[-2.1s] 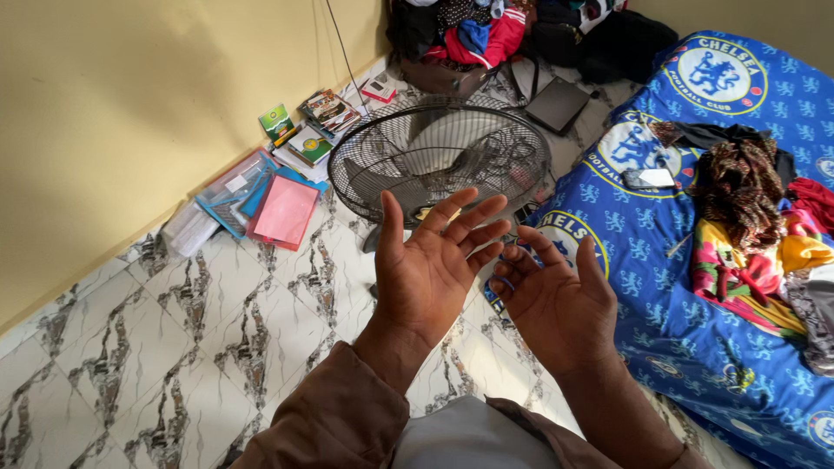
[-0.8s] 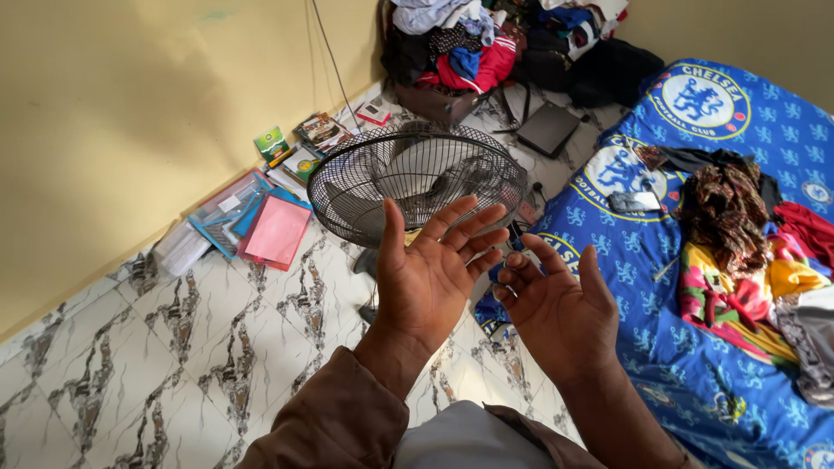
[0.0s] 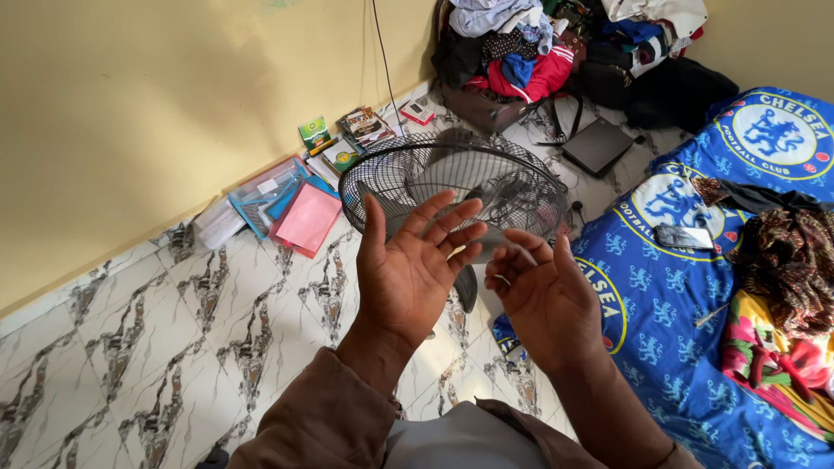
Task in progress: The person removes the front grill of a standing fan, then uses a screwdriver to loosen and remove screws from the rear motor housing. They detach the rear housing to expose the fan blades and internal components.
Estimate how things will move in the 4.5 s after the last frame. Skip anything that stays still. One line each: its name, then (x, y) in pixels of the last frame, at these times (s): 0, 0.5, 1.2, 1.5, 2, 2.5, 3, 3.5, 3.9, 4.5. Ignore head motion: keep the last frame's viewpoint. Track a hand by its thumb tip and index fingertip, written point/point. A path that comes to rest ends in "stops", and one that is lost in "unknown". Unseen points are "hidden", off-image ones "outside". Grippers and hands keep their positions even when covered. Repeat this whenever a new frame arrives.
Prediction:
black standing fan: (459, 176) (459, 176) (453, 182) (443, 180) (441, 177) (446, 185) (465, 203) (473, 204) (472, 204) (452, 200)
round wire front fan grill: (452, 219) (452, 219) (441, 213) (428, 215) (432, 215) (438, 223) (460, 245) (465, 247) (463, 244) (435, 236)
left hand: (363, 199)/(453, 193) (404, 135)/(411, 125) (422, 172)/(427, 150) (449, 183)/(458, 156) (437, 165)/(436, 158) (382, 168)/(376, 156) (348, 194)/(350, 197) (362, 194)/(359, 205) (367, 195)/(359, 206) (530, 238)/(541, 183)
right hand: (565, 239)/(509, 235) (424, 162)/(434, 133) (476, 167)/(480, 154) (471, 170)/(471, 158) (450, 169)/(449, 157) (436, 172)/(431, 162) (361, 212)/(360, 183) (372, 225)/(367, 182) (381, 210)/(390, 172) (553, 203)/(554, 190)

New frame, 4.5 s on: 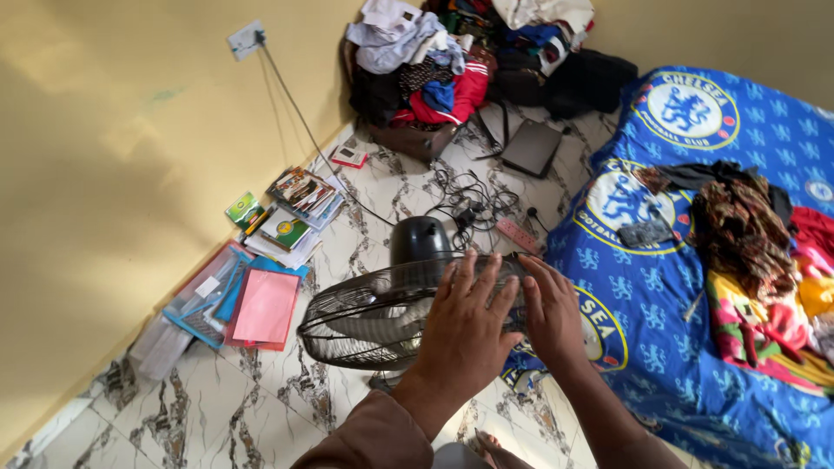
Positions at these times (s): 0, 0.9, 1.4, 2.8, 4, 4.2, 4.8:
black standing fan: (422, 279) (441, 258) (446, 260) (461, 253) (459, 280) (468, 267) (464, 272)
round wire front fan grill: (420, 332) (441, 311) (447, 310) (470, 302) (456, 334) (468, 326) (451, 330)
left hand: (523, 337)/(514, 276) (537, 288)/(553, 257) (534, 291)/(551, 255) (542, 300)/(498, 233) (658, 361)/(651, 303) (665, 320)/(663, 272) (605, 298)/(607, 279)
right hand: (529, 277)/(524, 257) (546, 270)/(544, 282) (554, 271)/(553, 276) (570, 268)/(565, 260) (537, 312)/(523, 311) (542, 300)/(531, 294) (524, 297)/(524, 291)

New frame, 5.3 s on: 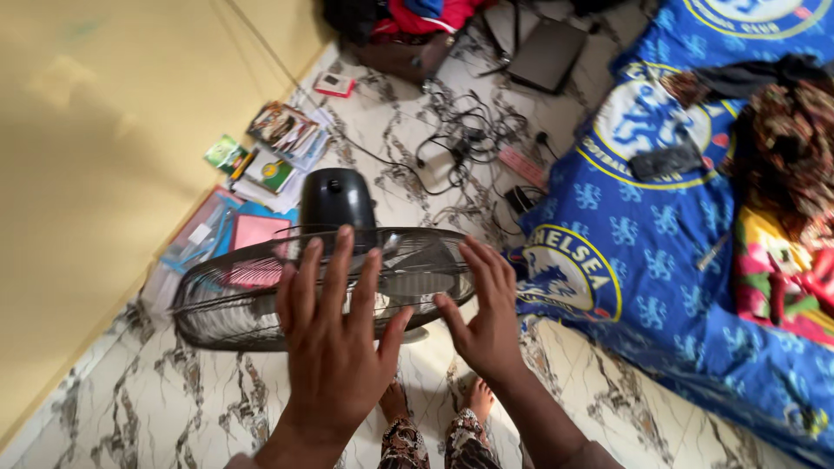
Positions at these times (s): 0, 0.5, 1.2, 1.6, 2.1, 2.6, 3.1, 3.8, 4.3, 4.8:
black standing fan: (339, 245) (277, 262) (327, 252) stops
round wire front fan grill: (332, 313) (283, 326) (325, 316) (358, 333) (373, 376) (243, 435) (249, 436) (246, 416) (233, 418) (230, 417)
left hand: (406, 310)/(371, 254) (213, 345)/(140, 326) (195, 316)/(207, 324) (204, 334)/(229, 350) (231, 378)/(235, 396) outside outside (290, 430)/(286, 447) (295, 431)/(294, 439) (316, 440)/(313, 440)
right hand: (437, 293)/(463, 248) (444, 292)/(459, 266) (453, 307)/(494, 264) (504, 326)/(553, 285) (506, 323)/(519, 284) (383, 394)/(386, 362) (333, 359)/(315, 350) (300, 388)/(299, 398) (305, 387)/(302, 398) (312, 394)/(293, 396)

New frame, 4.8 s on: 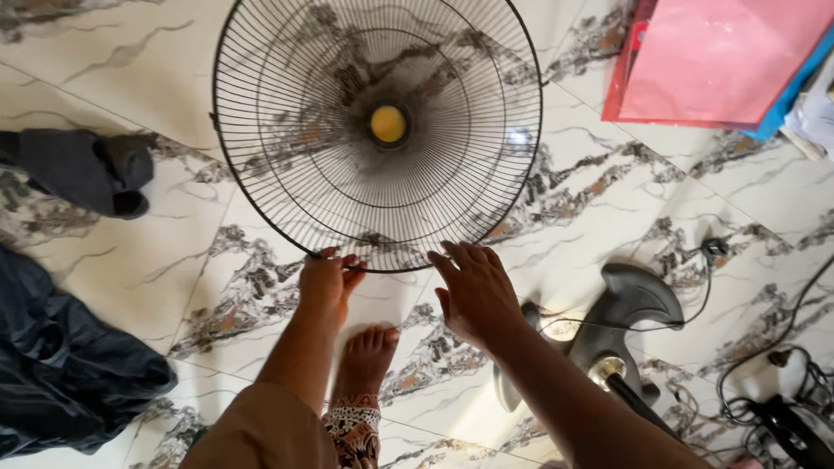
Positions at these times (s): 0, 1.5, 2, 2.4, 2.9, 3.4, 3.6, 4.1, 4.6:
black standing fan: (605, 358) (605, 358) outside outside outside outside outside hidden hidden
round wire front fan grill: (386, 121) (482, 220) stops

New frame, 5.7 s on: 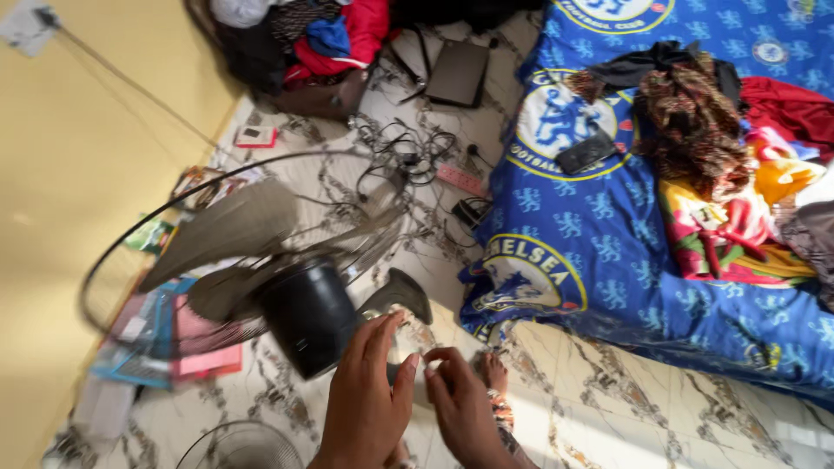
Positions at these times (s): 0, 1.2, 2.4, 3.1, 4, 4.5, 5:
black standing fan: (287, 280) (287, 280) (287, 280) (245, 270) (248, 258) stops
clear-handled screwdriver: (431, 366) (321, 441) (309, 430) (288, 412) (281, 406) (285, 398) (276, 402)
left hand: (412, 353)/(396, 309) (294, 367)/(294, 369) (295, 373)/(300, 352) (280, 375)/(260, 345) (281, 359)/(293, 339) (281, 362)/(293, 342) (281, 370)/(292, 344)
right hand: (426, 367)/(426, 358) (329, 422)/(335, 400) (316, 411)/(318, 388) (307, 387)/(296, 398) (297, 385)/(299, 376) (305, 380)/(290, 394) (292, 389)/(293, 368)

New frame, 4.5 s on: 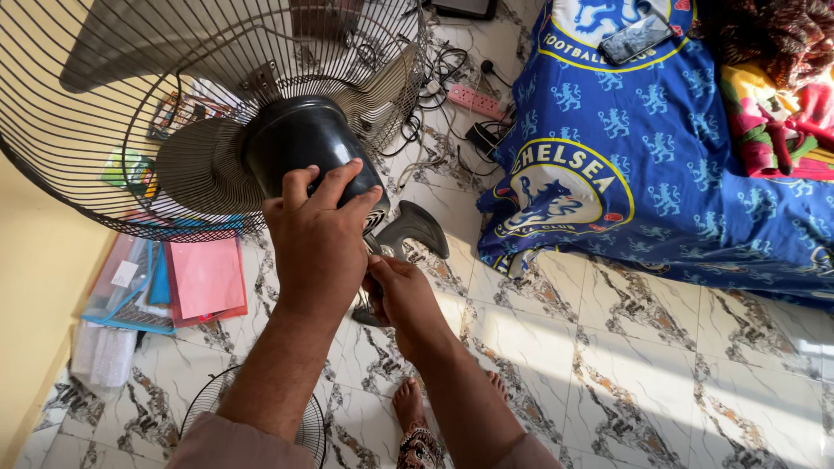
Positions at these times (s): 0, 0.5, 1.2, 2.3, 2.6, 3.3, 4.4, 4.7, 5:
black standing fan: (293, 137) (289, 137) (290, 141) (302, 148) (307, 136) (322, 136) (314, 127) stops
clear-handled screwdriver: (371, 254) (369, 252) hidden (417, 282) (431, 287) (408, 264) (394, 256) (396, 258) (382, 260)
left hand: (361, 217)/(374, 192) (362, 226)/(374, 192) (365, 213)/(376, 196) (316, 211)/(251, 243) (390, 214)/(289, 150) (355, 204)/(293, 142) (364, 198)/(279, 128) (372, 210)/(285, 137) (368, 221)/(286, 137)
right hand: (378, 257)/(361, 274) (369, 259)/(364, 241) (366, 261)/(362, 248) (435, 300)/(426, 290) (430, 291)/(431, 281) (411, 283)/(414, 258) (408, 274)/(403, 258) (409, 277)/(404, 261) (397, 273)/(382, 259)

